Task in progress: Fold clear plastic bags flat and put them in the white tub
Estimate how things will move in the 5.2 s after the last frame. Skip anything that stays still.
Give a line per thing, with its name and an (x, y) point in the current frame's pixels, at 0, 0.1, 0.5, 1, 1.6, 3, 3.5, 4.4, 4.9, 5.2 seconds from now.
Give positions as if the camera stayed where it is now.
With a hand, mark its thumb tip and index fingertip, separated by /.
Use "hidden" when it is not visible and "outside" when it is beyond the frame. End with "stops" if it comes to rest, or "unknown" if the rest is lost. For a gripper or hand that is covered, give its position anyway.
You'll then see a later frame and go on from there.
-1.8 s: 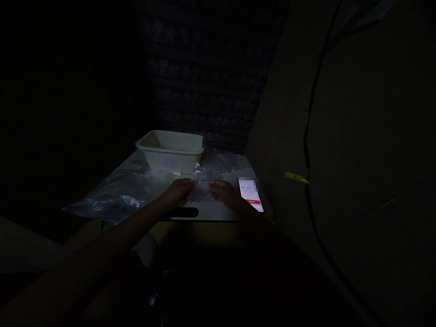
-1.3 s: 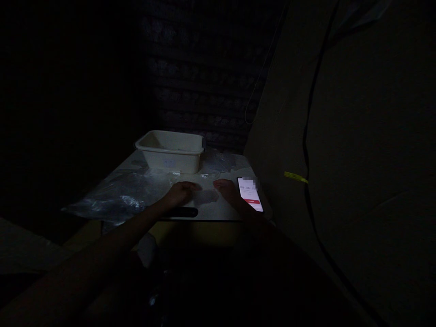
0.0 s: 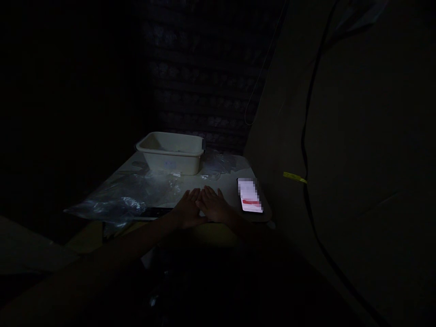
small folded clear plastic bag: (202, 194) (202, 196) (198, 191) (191, 183) hidden (192, 181) (195, 173) (191, 156) (183, 163) hidden
left hand: (207, 220)/(205, 194) (205, 214)/(204, 195) (190, 183)/(191, 183) (180, 176)/(180, 172) (198, 226)/(199, 198) (185, 182)/(186, 185) (191, 181)/(191, 183) (163, 175)/(166, 174) (163, 175)/(167, 174) (167, 173)/(168, 158)
right hand: (197, 203)/(200, 193) (201, 199)/(200, 194) (206, 189)/(205, 191) (202, 185)/(201, 185) (191, 213)/(194, 196) (198, 192)/(197, 192) (204, 180)/(200, 181) (195, 150)/(190, 150) (187, 149)/(183, 144) (217, 154)/(213, 152)

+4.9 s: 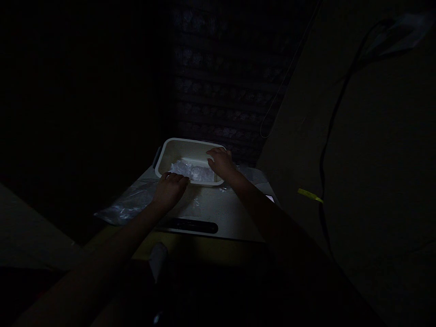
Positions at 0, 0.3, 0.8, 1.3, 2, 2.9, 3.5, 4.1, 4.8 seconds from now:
large clear plastic bag: hidden (232, 178) (207, 198) (196, 202) (227, 210) (225, 205) (224, 199) (223, 192) (225, 193)
left hand: (185, 184)/(188, 183) (188, 182)/(190, 168) (191, 181)/(190, 162) (192, 186)/(192, 177) (218, 203)/(217, 188) (212, 197)/(207, 199) (210, 187)/(207, 188) (204, 183)/(202, 185) (208, 176)/(204, 177)
right hand: (209, 160)/(205, 154) (238, 166)/(233, 163) (194, 205)/(199, 208) (216, 194)/(216, 195) (246, 201)/(244, 199) (247, 189)/(247, 191) (242, 191)/(244, 195) (242, 187)/(242, 188) (246, 182)/(246, 187)

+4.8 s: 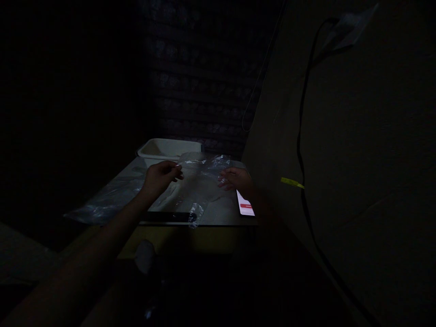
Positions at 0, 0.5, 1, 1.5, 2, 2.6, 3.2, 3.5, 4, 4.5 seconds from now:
large clear plastic bag: (201, 184) (202, 187) (204, 181) (202, 180) (203, 174) (203, 201) (203, 202) (205, 203) (204, 202) (197, 202)
left hand: (183, 168)/(180, 170) (182, 169)/(183, 170) (181, 168)/(183, 168) (180, 169)/(178, 171) (178, 171)/(179, 172) (181, 204)/(187, 202) (199, 218)/(199, 201) (201, 221)/(201, 206) (200, 201)/(201, 194) (178, 195)/(179, 188)
right hand: (220, 173)/(222, 177) (221, 171)/(222, 174) (227, 169)/(224, 171) (222, 174)/(222, 177) (227, 172)/(223, 171) (230, 201)/(221, 200) (206, 215)/(208, 200) (211, 206)/(211, 197) (208, 213)/(209, 201) (210, 211)/(208, 200)

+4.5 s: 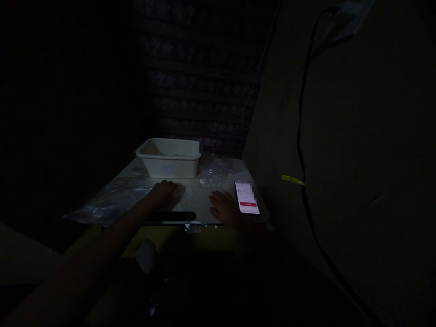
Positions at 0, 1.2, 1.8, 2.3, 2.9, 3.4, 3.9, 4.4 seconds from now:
large clear plastic bag: (197, 201) (197, 200) (196, 200) (198, 200) (204, 202) stops
left hand: (177, 194)/(178, 187) (178, 189)/(182, 188) (179, 191)/(178, 170) (183, 194)/(174, 166) (197, 200)/(189, 194) (193, 215)/(183, 219) (190, 210)/(194, 198) (197, 218)/(197, 203)
right hand: (209, 209)/(208, 198) (195, 219)/(192, 207) (199, 194)/(193, 192) (196, 186)/(191, 188) (203, 188)/(201, 184) (204, 188)/(202, 183) (204, 187)/(202, 182) (197, 197)/(193, 192)

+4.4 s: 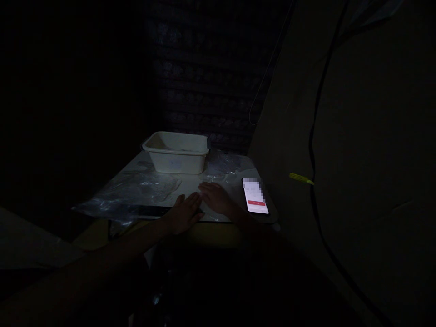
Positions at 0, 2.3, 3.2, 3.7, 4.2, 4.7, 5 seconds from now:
large clear plastic bag: (212, 202) (220, 198) (222, 196) (220, 193) (218, 196) (221, 196) (223, 198)
left hand: (203, 215)/(203, 199) (213, 226)/(217, 214) (227, 209)/(228, 198) (233, 211)/(235, 198) (208, 187)/(206, 187) (216, 197)/(220, 192) (220, 196)/(220, 197)
right hand: (203, 194)/(199, 188) (238, 189)/(237, 191) (241, 182)/(236, 180) (238, 178)/(234, 170) unknown

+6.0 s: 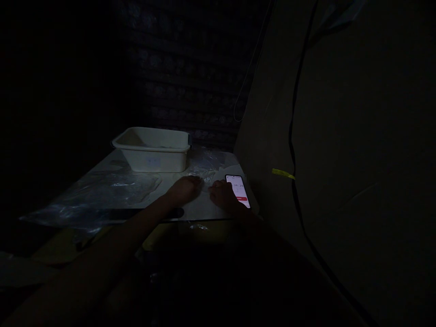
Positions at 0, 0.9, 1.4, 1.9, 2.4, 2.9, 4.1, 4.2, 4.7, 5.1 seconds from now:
large clear plastic bag: (204, 197) (205, 197) (206, 196) (205, 197) (199, 197) (198, 197) (195, 194) stops
left hand: (201, 190)/(203, 184) (207, 203)/(207, 191) (207, 203)/(207, 191) (196, 197)/(202, 184) (178, 220)/(193, 210) (179, 223)/(190, 206) (180, 196)/(182, 201) stops
right hand: (212, 196)/(210, 194) (219, 196)/(210, 192) (219, 195)/(210, 191) (227, 202)/(216, 195) (216, 229)/(210, 201) (212, 209)/(205, 209) (209, 195)/(209, 199) (209, 195)/(209, 199) (211, 199)/(210, 190) (208, 194)/(207, 195)

